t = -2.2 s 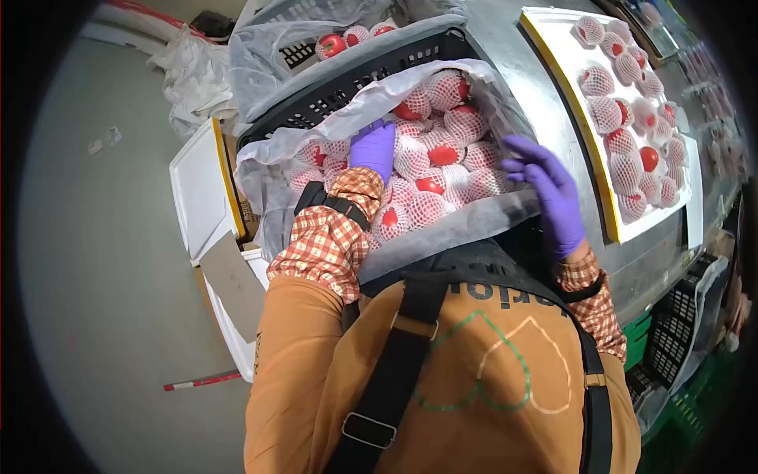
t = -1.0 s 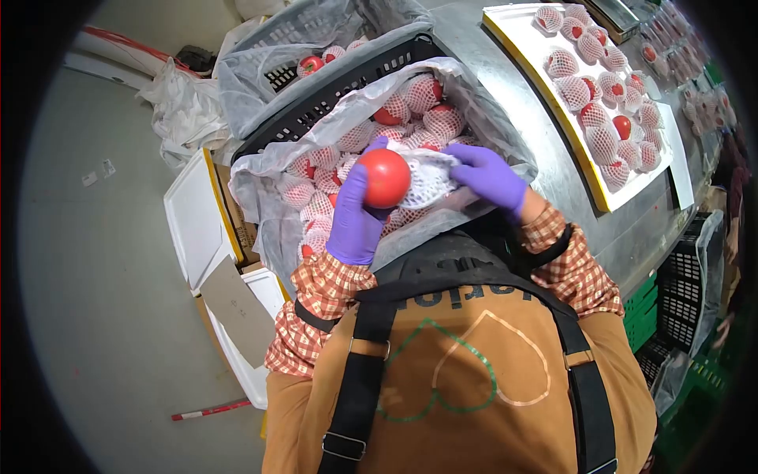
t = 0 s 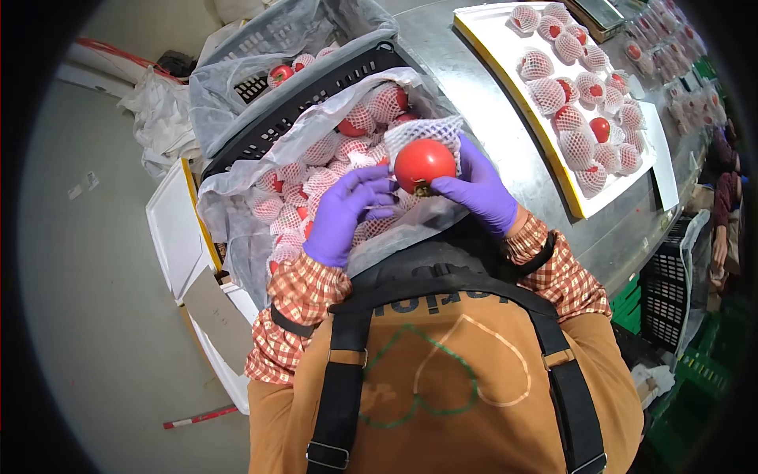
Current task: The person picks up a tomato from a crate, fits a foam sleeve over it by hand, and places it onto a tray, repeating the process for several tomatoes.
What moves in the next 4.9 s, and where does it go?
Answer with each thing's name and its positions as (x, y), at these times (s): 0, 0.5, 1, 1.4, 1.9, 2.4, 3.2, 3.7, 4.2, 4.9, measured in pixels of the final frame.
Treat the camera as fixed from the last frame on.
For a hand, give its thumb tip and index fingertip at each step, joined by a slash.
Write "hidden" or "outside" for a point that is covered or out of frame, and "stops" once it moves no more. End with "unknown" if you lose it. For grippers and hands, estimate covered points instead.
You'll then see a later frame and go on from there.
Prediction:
red tomato: (424, 166) (457, 151) (575, 76) hidden hidden hidden hidden hidden hidden hidden
white foam sleeve: (424, 132) (428, 145) (575, 74) hidden hidden hidden hidden hidden hidden hidden
tomato in foam sleeve: hidden hidden hidden hidden (363, 126) (370, 160) (224, 111) hidden hidden hidden
tomato in foam sleeve: (387, 101) (387, 101) (387, 101) (387, 101) (387, 101) (387, 101) (387, 101) (387, 101) (378, 115) (365, 168)
left hand: (378, 189)/(387, 170) (430, 159)/(420, 125) (361, 137)/(365, 105) (357, 126)/(360, 101) (366, 132)/(361, 97) (354, 156)/(359, 143) (239, 119)/(221, 108) (392, 130)/(358, 106) (390, 109)/(383, 104) (357, 198)/(345, 143)
right hand: (432, 182)/(425, 137) (462, 164)/(459, 124) (598, 99)/(590, 92) (516, 134)/(504, 116) (452, 199)/(434, 177) (407, 174)/(412, 132) (424, 165)/(414, 136) (441, 174)/(427, 150) (443, 179)/(427, 159) (387, 165)/(380, 142)

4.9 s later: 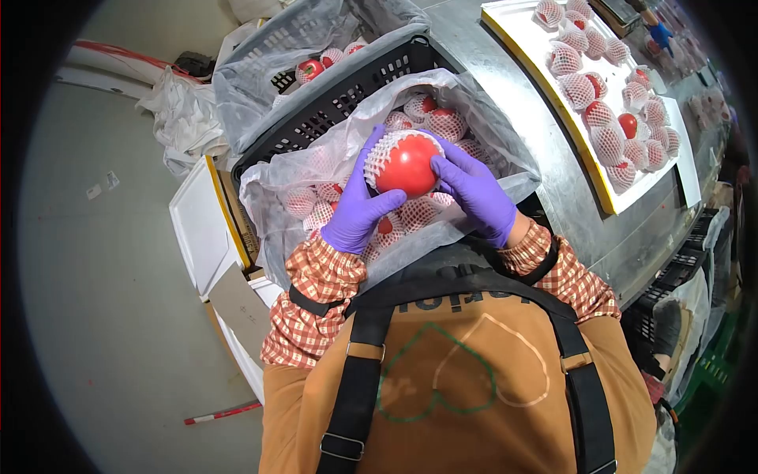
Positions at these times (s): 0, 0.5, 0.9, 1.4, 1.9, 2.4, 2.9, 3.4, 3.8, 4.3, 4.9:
tomato in foam sleeve: (404, 164) (279, 74) (281, 87) stops
tomato in foam sleeve: (444, 123) (444, 123) (444, 123) (445, 122) (406, 159) (393, 186) (394, 184) hidden hidden hidden hidden
red tomato: (429, 156) (429, 156) (429, 156) (429, 156) (429, 156) (429, 156) (429, 156) (429, 156) (433, 153) (428, 145) (386, 170)
white foam sleeve: (428, 147) (428, 147) (428, 147) (428, 147) (428, 147) (428, 147) (428, 147) (428, 147) (439, 149) (434, 133) (410, 158)
left hand: (408, 193)/(389, 138) (287, 84)/(266, 75) (442, 134)/(424, 106) (459, 139)/(432, 105) (425, 190)/(377, 129) (410, 205)/(369, 153) (409, 203)/(379, 148) (341, 64)/(305, 33) (435, 164)/(437, 131) (441, 166)/(421, 117) (405, 188)/(364, 140)
right hand: (435, 161)/(423, 137) (472, 154)/(465, 122) (479, 170)/(465, 145) (478, 168)/(466, 143) (432, 157)/(415, 136) (426, 190)/(405, 153) (447, 181)/(436, 166) (487, 174)/(473, 152) (485, 178)/(471, 158) (462, 161)/(471, 119) (424, 175)/(411, 144)

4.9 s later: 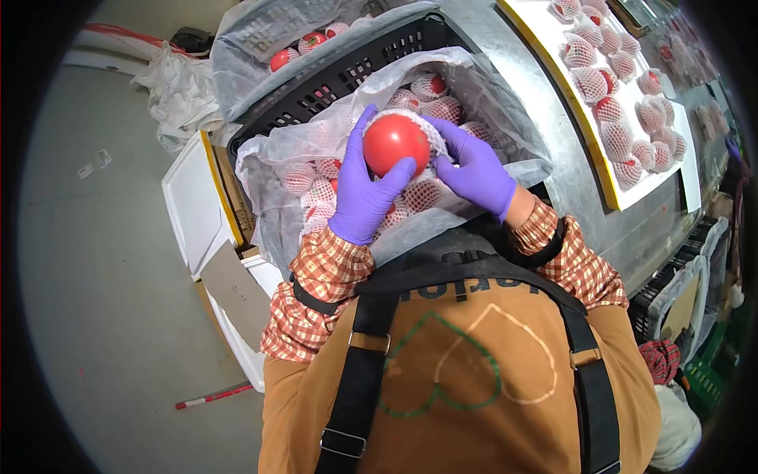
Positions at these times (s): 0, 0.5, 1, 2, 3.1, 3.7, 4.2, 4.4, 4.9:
red tomato: (397, 145) (377, 155) (405, 165) (403, 171) (477, 187) (471, 173) (439, 185) (430, 178) outside
white foam sleeve: (424, 133) (452, 158) (496, 140) (445, 143) (476, 146) (454, 146) (432, 168) (429, 171) outside
left hand: (419, 163)/(375, 111) (325, 141)/(395, 125) (376, 171)/(400, 130) (415, 174)/(392, 130) (447, 186)/(457, 158) (407, 167)/(398, 118) (427, 176)/(405, 137) (428, 193)/(419, 141) outside
right hand: (437, 151)/(424, 119) (499, 155)/(463, 135) (505, 146)/(499, 118) (428, 203)/(427, 139) (513, 218)/(465, 150) (482, 215)/(463, 123) (452, 222)/(439, 136) (445, 218)/(431, 136) (472, 166)/(462, 124)

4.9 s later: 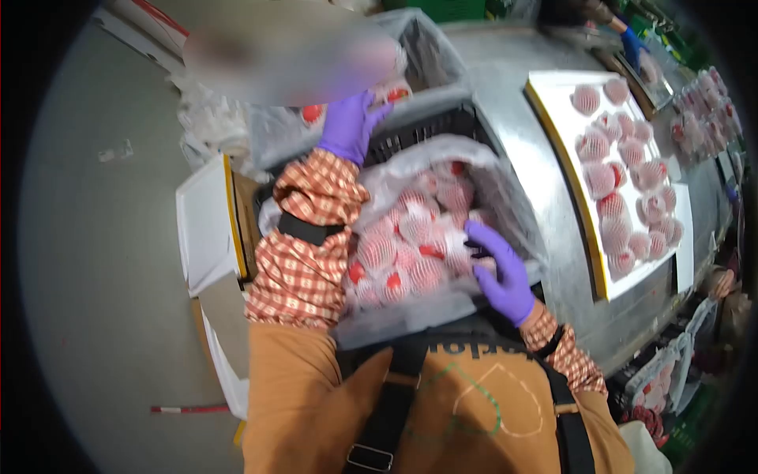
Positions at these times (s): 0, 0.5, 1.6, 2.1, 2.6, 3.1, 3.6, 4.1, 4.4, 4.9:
red tomato: (377, 246) (377, 250) (416, 258) (427, 265) (432, 259) (393, 258) (398, 267) (411, 271) (433, 282) (427, 280)
white foam sleeve: (377, 246) (377, 250) (419, 230) (430, 238) (437, 233) (451, 268) (495, 267) (480, 237) (445, 241) (446, 241)
left hand: (363, 71)/(364, 69) (383, 255)/(371, 227) (416, 291)/(389, 241) (435, 297)/(408, 242) (449, 291)/(407, 230) (348, 263)/(393, 237) (348, 252)/(421, 251) (426, 301)/(399, 243) (431, 311)/(426, 259) (445, 317)/(415, 250)
right hand: (477, 267)/(475, 229) (481, 261)/(469, 235) (446, 255)/(422, 237) (458, 252)/(434, 246) (458, 255)/(449, 236) (482, 269)/(464, 250) (507, 277)/(493, 235) (495, 263)/(489, 227) (437, 296)/(433, 250) (458, 265)/(440, 248)

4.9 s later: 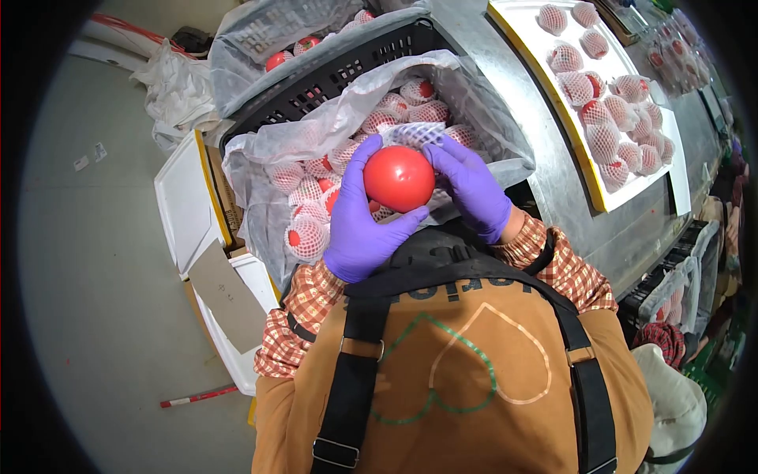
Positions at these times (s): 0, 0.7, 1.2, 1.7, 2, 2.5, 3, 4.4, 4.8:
red tomato: (399, 179) (427, 197) (451, 182) (453, 172) (472, 149) (451, 137) (524, 55) (538, 35) (538, 35)
white foam sleeve: (413, 135) (432, 144) (405, 194) (431, 153) (450, 136) (474, 143) (511, 53) (538, 35) (538, 35)
red tomato: hidden hidden hidden hidden hidden hidden hidden (395, 160) (400, 178)
left hand: (424, 213)/(378, 141) (389, 185)/(416, 167) (392, 175)/(416, 160) (432, 167)/(405, 99) (461, 179)/(403, 98) (449, 142)/(441, 124) (442, 123)/(430, 109) (396, 190)/(391, 146) (374, 169)/(389, 161)
right hand: (428, 150)/(407, 140) (443, 240)/(429, 151) (495, 178)/(444, 162) (465, 192)/(447, 139) (466, 176)/(472, 116) (492, 175)/(520, 83) (519, 63)/(523, 37) (478, 166)/(465, 135) (388, 200)/(384, 137)

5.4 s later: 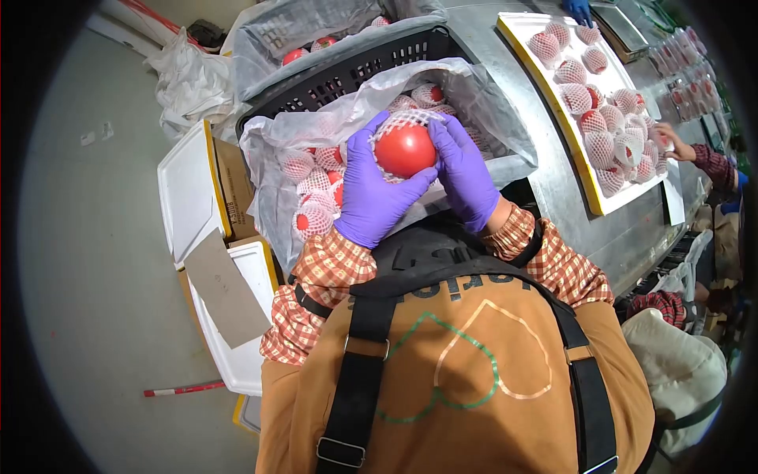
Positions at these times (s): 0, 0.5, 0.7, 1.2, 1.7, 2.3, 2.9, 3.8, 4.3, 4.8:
red tomato: (405, 148) (384, 136) (380, 135) (394, 146) (408, 152) (467, 157) (498, 133) (470, 135) (482, 129) (617, 93)
white foam sleeve: (406, 122) (436, 151) (447, 144) (466, 116) (454, 121) (451, 125) (454, 153) (473, 132) (472, 124) (617, 93)
left hand: (434, 175)/(378, 114) (349, 141)/(385, 122) (333, 134)/(386, 116) (354, 133)/(391, 126) (427, 172)/(393, 120) (405, 136)/(405, 124) (435, 163)/(451, 147) (478, 178)/(457, 100) (478, 142)/(461, 115) (384, 181)/(374, 152)
right hand: (433, 126)/(419, 116) (465, 146)/(447, 136) (492, 138)/(456, 117) (490, 134)/(464, 107) (449, 170)/(444, 123) (497, 160)/(462, 131) (534, 127)/(478, 114) (489, 131)/(470, 115) (463, 164)/(487, 95) (614, 88)/(614, 81)

